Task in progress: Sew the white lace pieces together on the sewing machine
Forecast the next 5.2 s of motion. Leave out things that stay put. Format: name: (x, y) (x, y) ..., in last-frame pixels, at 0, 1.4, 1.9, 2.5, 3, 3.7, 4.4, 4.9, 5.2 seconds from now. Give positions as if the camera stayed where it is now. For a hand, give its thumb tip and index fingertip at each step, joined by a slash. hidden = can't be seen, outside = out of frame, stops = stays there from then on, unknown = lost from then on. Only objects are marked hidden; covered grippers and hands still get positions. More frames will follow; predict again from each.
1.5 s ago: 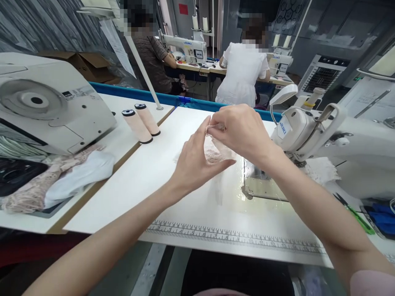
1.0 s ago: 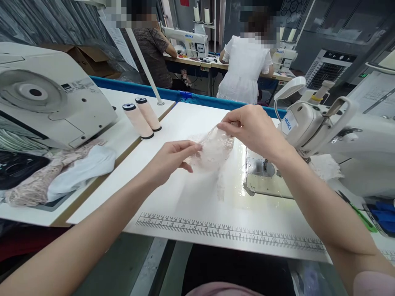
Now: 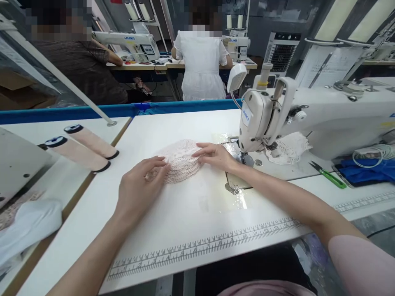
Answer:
white lace piece: (289, 147) (300, 139) (280, 171) (267, 178) (267, 169) (270, 168) (269, 168) (271, 171) (281, 180)
left hand: (170, 167)/(169, 167) (255, 178)/(262, 170) (251, 175)/(243, 180) (252, 175)/(245, 175) (242, 175)/(245, 177) (241, 176)/(245, 178) (243, 176)/(246, 178) (250, 178)/(260, 174) (263, 188)/(264, 196)
right hand: (199, 160)/(192, 156) (285, 156)/(283, 160) (251, 190)/(246, 192) (256, 175)/(254, 174) (258, 175)/(255, 173) (259, 175)/(255, 172) (259, 177)/(252, 175) (263, 189)/(264, 193) (269, 185)/(267, 188)

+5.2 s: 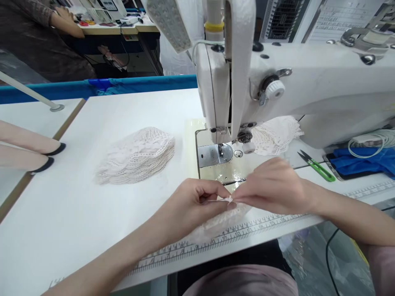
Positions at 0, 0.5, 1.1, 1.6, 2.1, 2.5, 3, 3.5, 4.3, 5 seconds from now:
white lace piece: (222, 218) (234, 190) (235, 194) (230, 183) (230, 179) (229, 178) (230, 174) (223, 165) (225, 158) (223, 167)
left hand: (231, 195)/(232, 203) (220, 177)/(224, 169) (228, 188)/(225, 180) (225, 179)/(227, 165) (224, 177)/(226, 161) (224, 177)/(227, 162) (222, 173)/(226, 160) (219, 191)/(217, 190) (220, 163)/(209, 175) (217, 181)/(227, 173)
right hand: (235, 194)/(234, 197) (226, 163)/(223, 165) (217, 169)/(212, 154) (228, 167)/(229, 159) (229, 163)/(229, 154) (231, 163)/(229, 154) (232, 160)/(229, 152) (242, 181)/(244, 185) (241, 156)/(230, 155) (240, 172)/(234, 175)

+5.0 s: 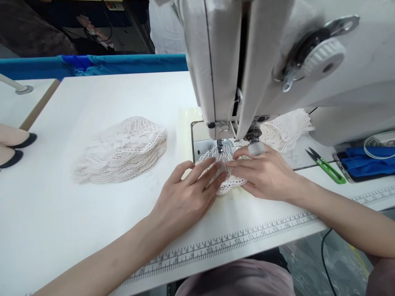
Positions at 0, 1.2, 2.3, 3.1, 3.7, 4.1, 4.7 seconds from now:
white lace piece: (223, 166) (222, 154) (221, 158) (220, 150) (222, 147) (220, 145) (220, 140)
left hand: (216, 183)/(227, 174) (210, 164)/(215, 162) (215, 181)/(227, 174) (217, 167)/(225, 160) (219, 175)/(223, 164) (219, 170)/(224, 160) (220, 168)/(223, 157)
right hand: (243, 173)/(235, 175) (235, 156)/(226, 157) (235, 169)/(228, 171) (232, 157)/(227, 158) (230, 167)/(225, 162) (231, 163)/(226, 157) (231, 159)/(229, 157)

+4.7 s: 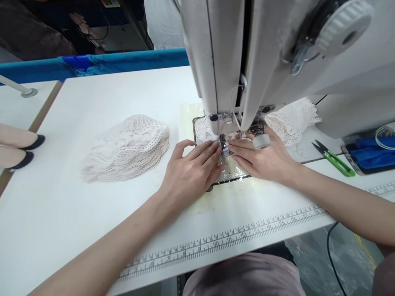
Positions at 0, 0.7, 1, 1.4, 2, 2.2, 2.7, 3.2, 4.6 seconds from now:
white lace piece: (222, 135) (222, 165) (226, 168) (229, 169) (229, 166) (230, 166) (227, 159) (226, 160) (224, 151)
left hand: (223, 164)/(226, 152) (215, 162)/(221, 158) (221, 167)/(226, 157) (231, 175)/(230, 156) (231, 173)/(231, 156) (231, 171)/(230, 154) (221, 175)/(226, 169) (219, 174)/(228, 162) (220, 168)/(229, 158)
right hand: (234, 154)/(233, 153) (240, 158)/(226, 159) (244, 156)/(233, 157) (243, 153)/(234, 153) (243, 154)/(232, 153) (243, 153)/(233, 152) (232, 187)/(231, 162) (239, 161)/(233, 166) (237, 160)/(228, 162)

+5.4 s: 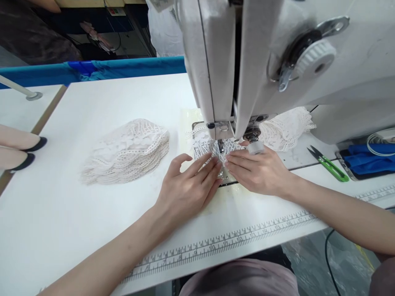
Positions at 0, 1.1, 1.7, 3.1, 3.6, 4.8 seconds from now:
white lace piece: (220, 153) (217, 139) (222, 194) (232, 201) (231, 203) (233, 181)
left hand: (219, 176)/(224, 166) (217, 163)/(218, 145) (218, 181)/(215, 173) (212, 178)/(216, 181) (216, 182)/(222, 186) (223, 179)/(232, 166)
right hand: (233, 168)/(228, 167) (232, 160)/(232, 156) (237, 184)/(235, 195) (234, 176)/(224, 174) (236, 190)/(233, 193) (230, 168)/(229, 157)

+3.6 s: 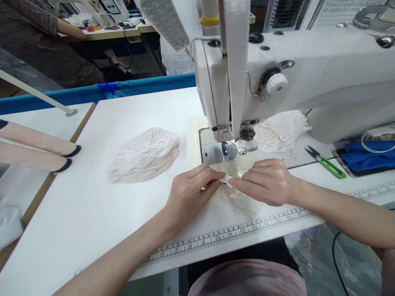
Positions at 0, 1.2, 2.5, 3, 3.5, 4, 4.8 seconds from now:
white lace piece: (233, 194) (236, 178) (235, 166) (233, 158) (233, 155) (231, 158) (232, 154)
left hand: (220, 177)/(225, 180) (226, 176)/(234, 164) (229, 170)/(229, 158) (226, 169)/(230, 159) (226, 154)/(228, 160) (228, 177)/(232, 170) (226, 171)/(228, 165)
right hand: (237, 183)/(235, 186) (232, 167)/(232, 157) (236, 157)/(232, 153) (239, 168)/(238, 166) (240, 157)/(235, 155) (238, 164)/(236, 169) (239, 158)/(232, 161)

